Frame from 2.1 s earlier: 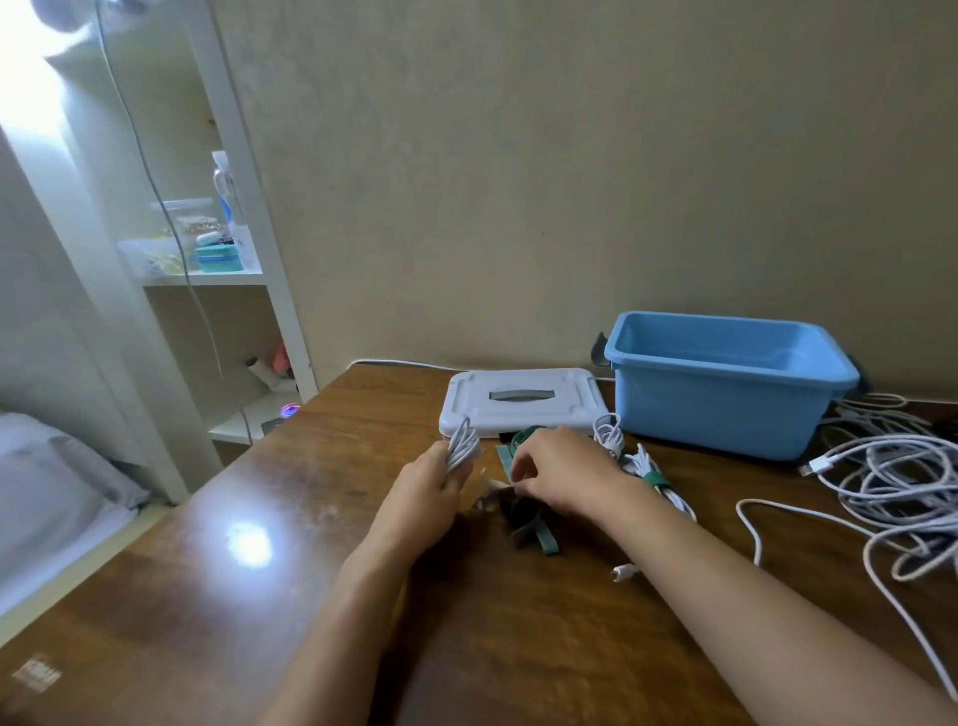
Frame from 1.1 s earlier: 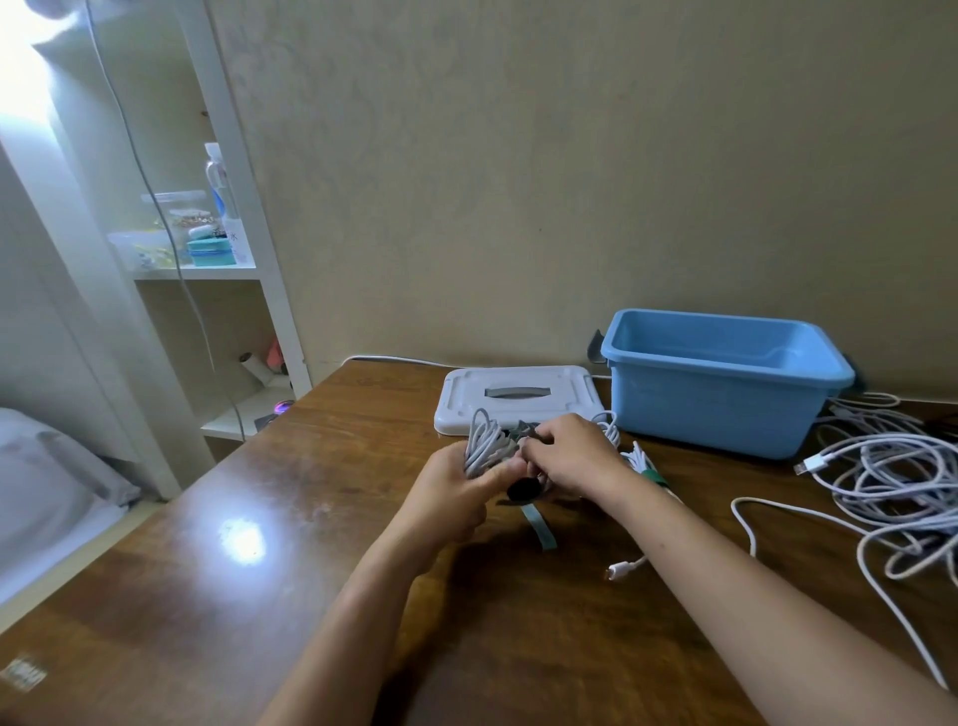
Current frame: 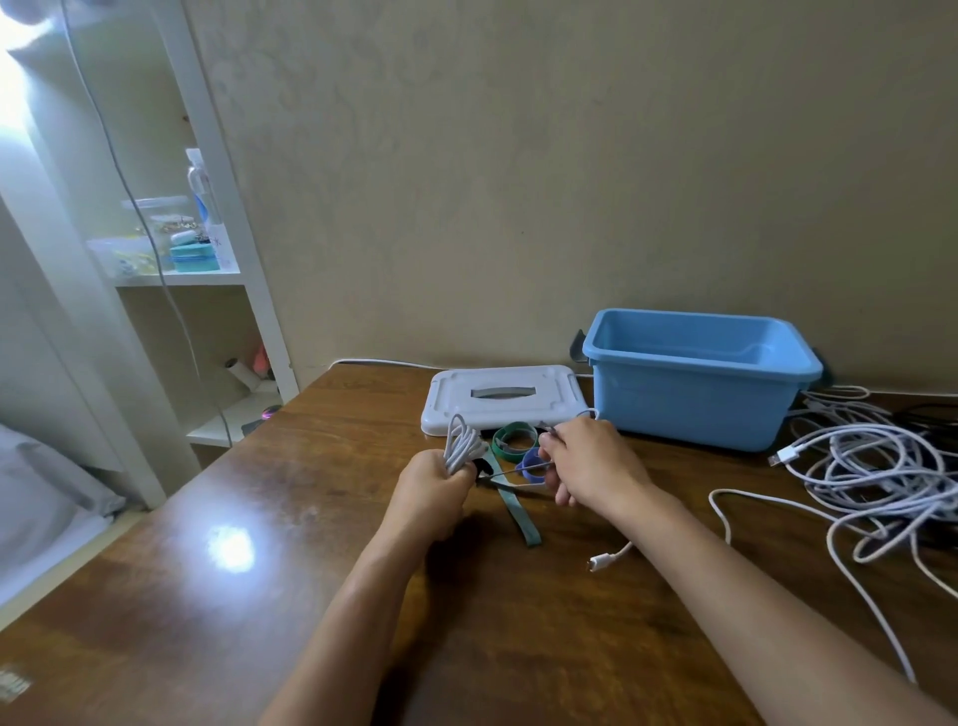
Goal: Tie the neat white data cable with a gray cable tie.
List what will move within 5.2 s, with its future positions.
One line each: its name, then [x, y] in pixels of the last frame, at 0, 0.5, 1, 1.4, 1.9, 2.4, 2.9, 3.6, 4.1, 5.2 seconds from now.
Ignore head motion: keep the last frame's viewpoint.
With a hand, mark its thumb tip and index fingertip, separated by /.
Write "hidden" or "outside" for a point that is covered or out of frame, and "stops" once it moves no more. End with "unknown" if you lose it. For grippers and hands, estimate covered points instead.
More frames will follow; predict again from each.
coiled white data cable: [458, 448] [425, 446] [472, 439] [531, 410] [625, 432] [638, 438] [657, 443] [683, 444] [657, 427] [716, 503]
gray cable tie: [545, 446] [601, 414] [631, 419] [679, 416] [733, 465] [804, 468] [736, 437] [661, 440] [633, 425] [696, 472]
black cable tie: [481, 472] [441, 472] [491, 480] stops
long loose white data cable: [855, 470] [855, 470] [855, 470] [855, 470] [855, 470] [912, 462] [926, 461] stops
left hand: [472, 463]/[472, 473] [440, 463]/[440, 469] [500, 450]/[480, 444] [559, 421]/[551, 434] [653, 438]/[629, 446] [678, 452]/[641, 458] [690, 455]/[658, 462] [691, 491]/[700, 487] [638, 402]/[661, 458] [714, 474]/[722, 478]
right hand: [544, 432]/[541, 455] [604, 417]/[596, 441] [595, 427]/[599, 444] [663, 429]/[652, 428] [722, 460]/[709, 472] [796, 461]/[791, 476] [737, 439]/[703, 424] [672, 460]/[702, 448] [668, 473]/[687, 443] [704, 457]/[688, 457]

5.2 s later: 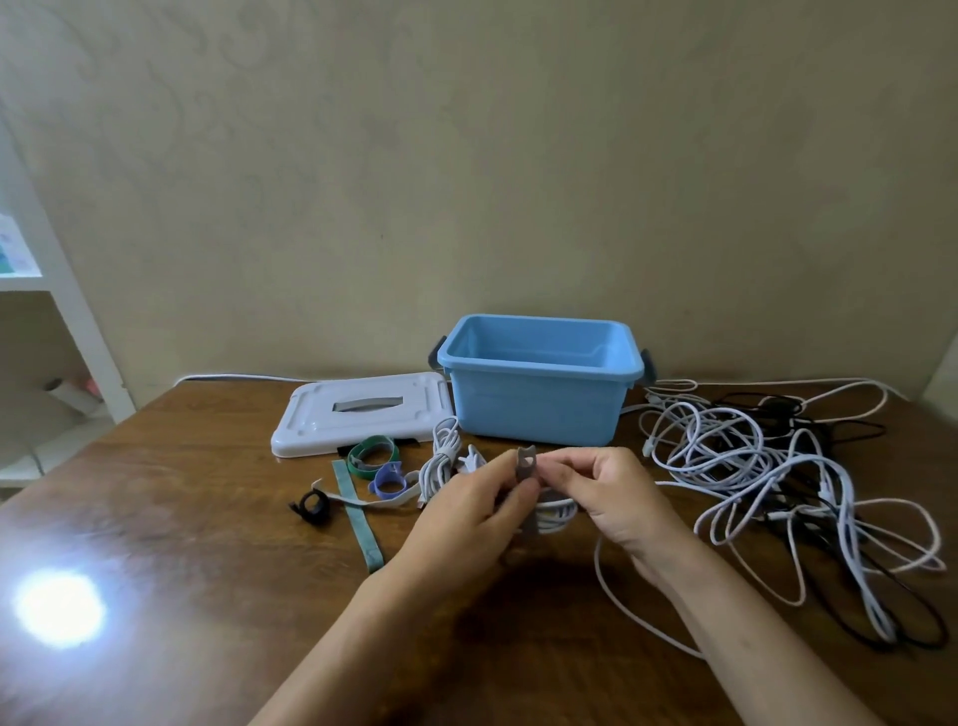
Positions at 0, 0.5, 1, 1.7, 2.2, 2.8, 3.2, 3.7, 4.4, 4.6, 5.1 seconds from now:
coiled white data cable: [542, 506] [528, 511] [526, 521] [526, 533] [527, 529] [547, 533] [554, 534] [548, 528] [526, 498] stops
gray cable tie: [527, 476] [519, 493] [520, 500] [523, 515] [525, 514] [541, 527] [544, 531] [543, 524] [526, 500] stops
left hand: [539, 478]/[549, 480] [518, 468]/[514, 473] [527, 478]/[516, 483] [529, 488]/[524, 479] [522, 482]/[525, 483] [538, 486]/[534, 486] [538, 480]/[534, 487] [542, 481]/[541, 478] [516, 460]/[513, 462] [510, 457]/[505, 463] [507, 455]/[502, 459]
right hand: [534, 461]/[522, 462] [524, 469]/[532, 446] [527, 477]/[540, 445] [529, 492]/[527, 449] [528, 492]/[525, 473] [530, 480]/[530, 465] [530, 484]/[534, 474] [535, 474]/[533, 465] [530, 477]/[534, 466] [537, 472]/[541, 471] [527, 479]/[526, 476]

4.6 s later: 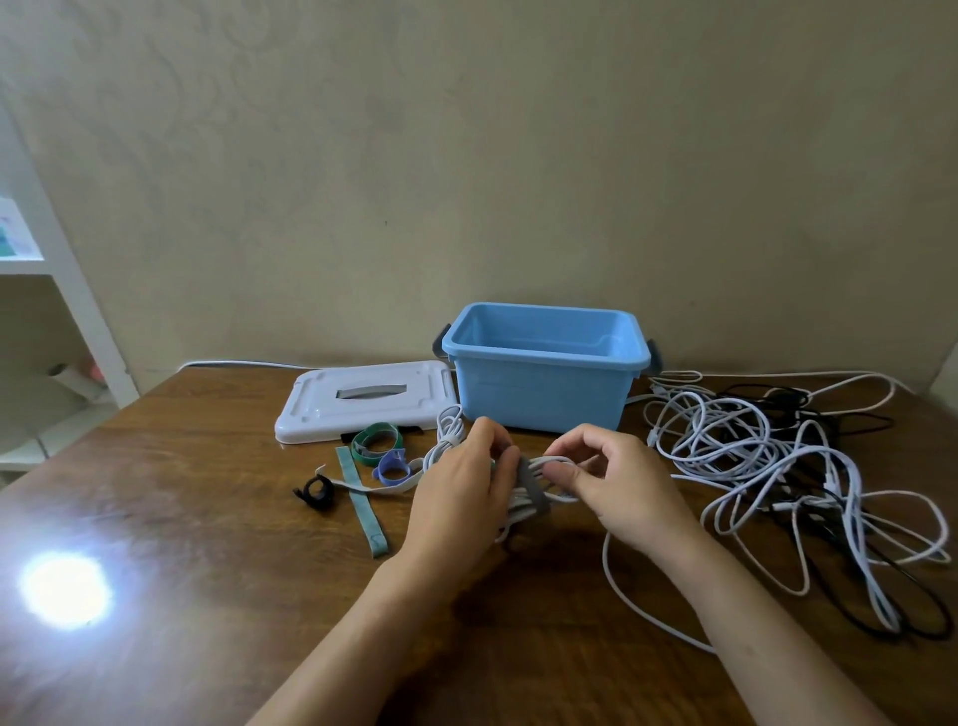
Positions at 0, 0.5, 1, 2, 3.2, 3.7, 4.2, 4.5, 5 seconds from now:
coiled white data cable: [531, 485] [537, 484] [539, 490] [581, 517] [553, 523] [568, 508] [596, 496] [604, 486] [612, 487]
gray cable tie: [530, 485] [526, 485] [525, 490] [548, 508] [527, 504] [542, 502] [569, 485] [566, 477] [570, 476]
left hand: [516, 444]/[510, 450] [512, 442]/[508, 446] [518, 449]/[516, 450] [548, 474]/[540, 480] [530, 457]/[530, 459] [534, 448]/[536, 462] [570, 473]/[567, 471] [564, 487]/[569, 487] [578, 508]/[576, 496]
right hand: [542, 460]/[547, 458] [532, 466]/[532, 463] [528, 454]/[524, 470] [537, 464]/[543, 491] [520, 474]/[516, 502] [534, 465]/[529, 490] [553, 453]/[545, 471] [560, 457]/[559, 465] [566, 461]/[566, 475]

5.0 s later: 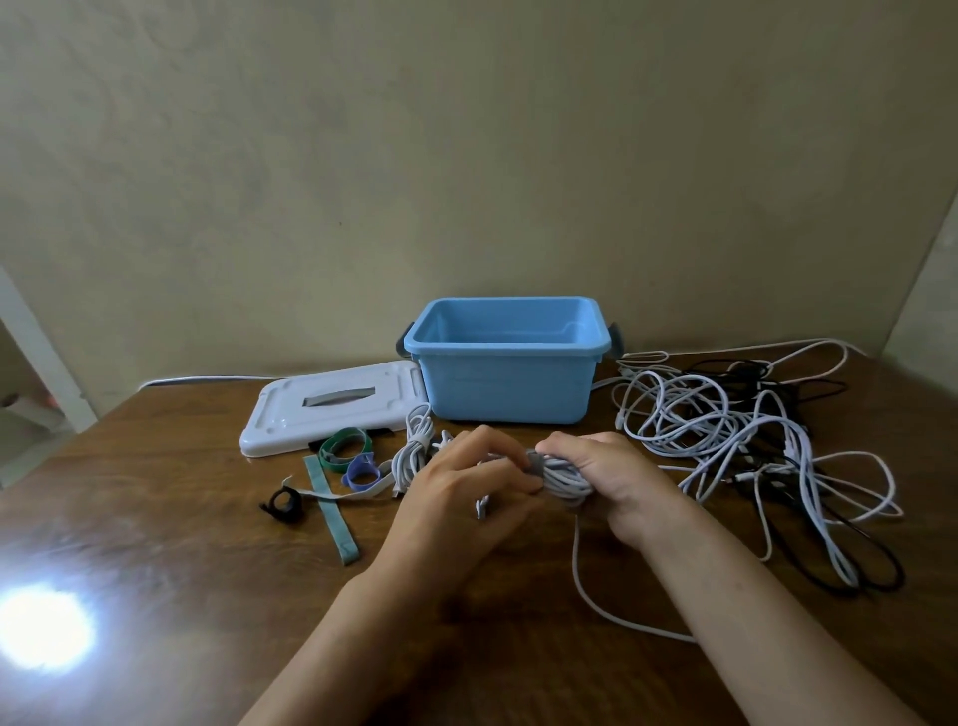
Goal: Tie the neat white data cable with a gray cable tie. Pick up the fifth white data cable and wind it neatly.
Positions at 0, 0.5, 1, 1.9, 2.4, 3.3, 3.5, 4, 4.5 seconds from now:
coiled white data cable: [549, 475] [536, 486] [526, 481] [481, 455] [488, 463] stops
gray cable tie: [534, 466] [523, 482] [508, 473] [485, 448] hidden hidden hidden hidden hidden
long loose white data cable: [677, 415] [677, 415] [677, 415] [677, 415] [677, 415] [608, 432] [616, 434] [613, 433] [589, 382]
left hand: [542, 497]/[539, 485] [528, 492]/[534, 452] [503, 476]/[514, 443] [473, 498]/[468, 442] [506, 470]/[510, 426] [488, 467]/[513, 460] [472, 454]/[497, 459] [457, 438]/[477, 449] [482, 446]/[488, 435]
right hand: [532, 451]/[532, 465] [522, 457]/[520, 480] [513, 440]/[505, 466] [490, 437]/[499, 435] [608, 476]/[586, 438] [592, 436]/[583, 391] [617, 457]/[619, 423] [624, 444]/[638, 431] [624, 329]/[611, 343]

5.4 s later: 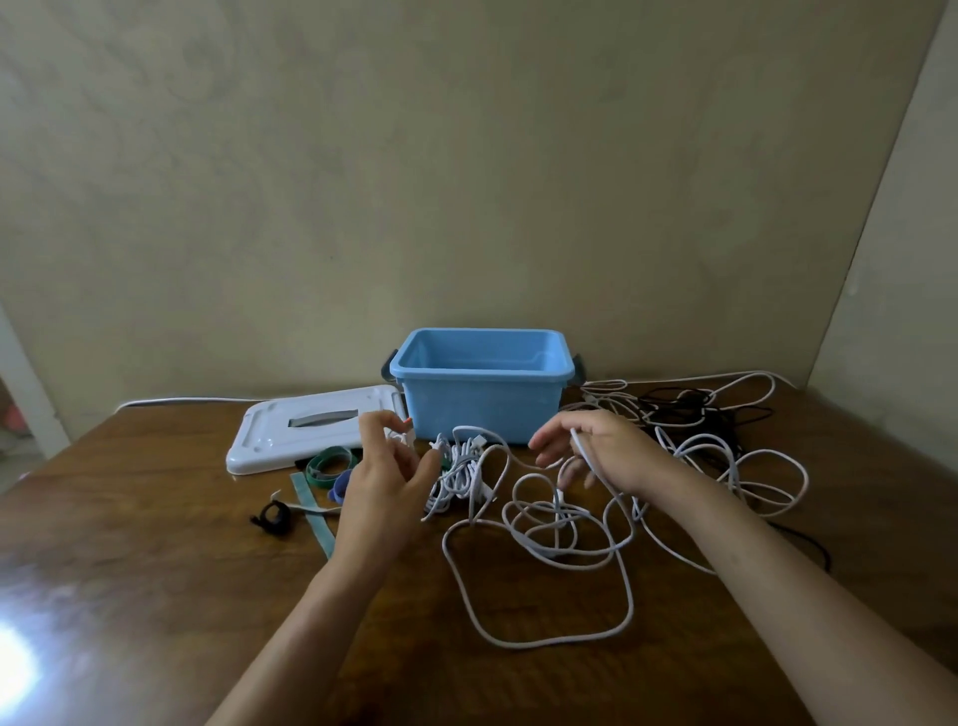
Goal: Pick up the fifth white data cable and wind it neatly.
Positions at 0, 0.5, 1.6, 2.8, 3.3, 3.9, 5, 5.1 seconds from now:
long loose white data cable: [560, 521] [561, 525] [531, 542] [535, 543] [541, 542] [543, 542] [511, 583] [514, 582]
left hand: [437, 446]/[408, 430] [421, 442]/[440, 446] [467, 463]/[475, 458] [441, 426]/[425, 490] [470, 446]/[466, 473] [452, 430]/[472, 453] [438, 434]/[467, 477] [404, 420]/[429, 469]
right hand: [565, 439]/[532, 447] [528, 403]/[514, 415] [447, 420]/[460, 440] [485, 474]/[484, 479] [480, 444]/[522, 460] [498, 424]/[522, 455] [437, 481]/[436, 476] [432, 482]/[437, 480]

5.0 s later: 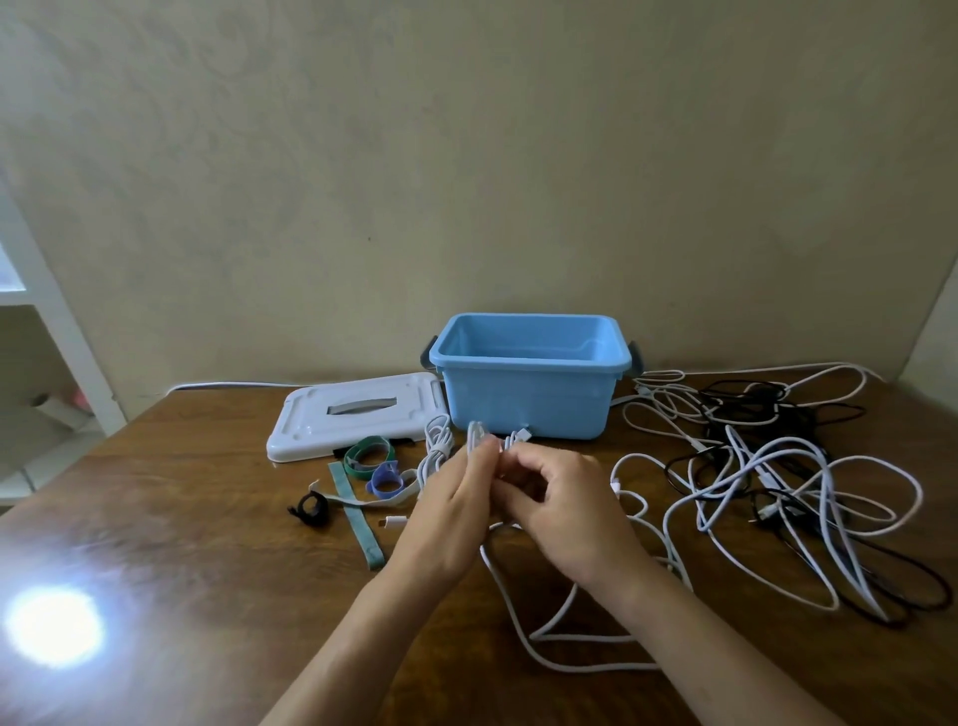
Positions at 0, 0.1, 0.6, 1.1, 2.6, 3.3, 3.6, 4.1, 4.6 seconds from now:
long loose white data cable: [563, 599] [567, 599] [572, 598] [608, 535] [602, 547] [652, 507] [638, 498] [649, 500] [627, 512]
left hand: [482, 430]/[513, 478] [445, 414]/[472, 467] [462, 413]/[479, 457] [400, 385]/[413, 459] [492, 428]/[488, 489] [507, 429]/[533, 458] [506, 441]/[509, 485] [425, 406]/[449, 478] [463, 414]/[476, 479]
right hand: [481, 482]/[480, 476] [476, 482]/[481, 480] [480, 490]/[473, 482] [443, 544]/[442, 555] [536, 434]/[543, 463] [502, 449]/[492, 463] [496, 471]/[477, 468] [493, 480]/[493, 480] [469, 505]/[461, 501]

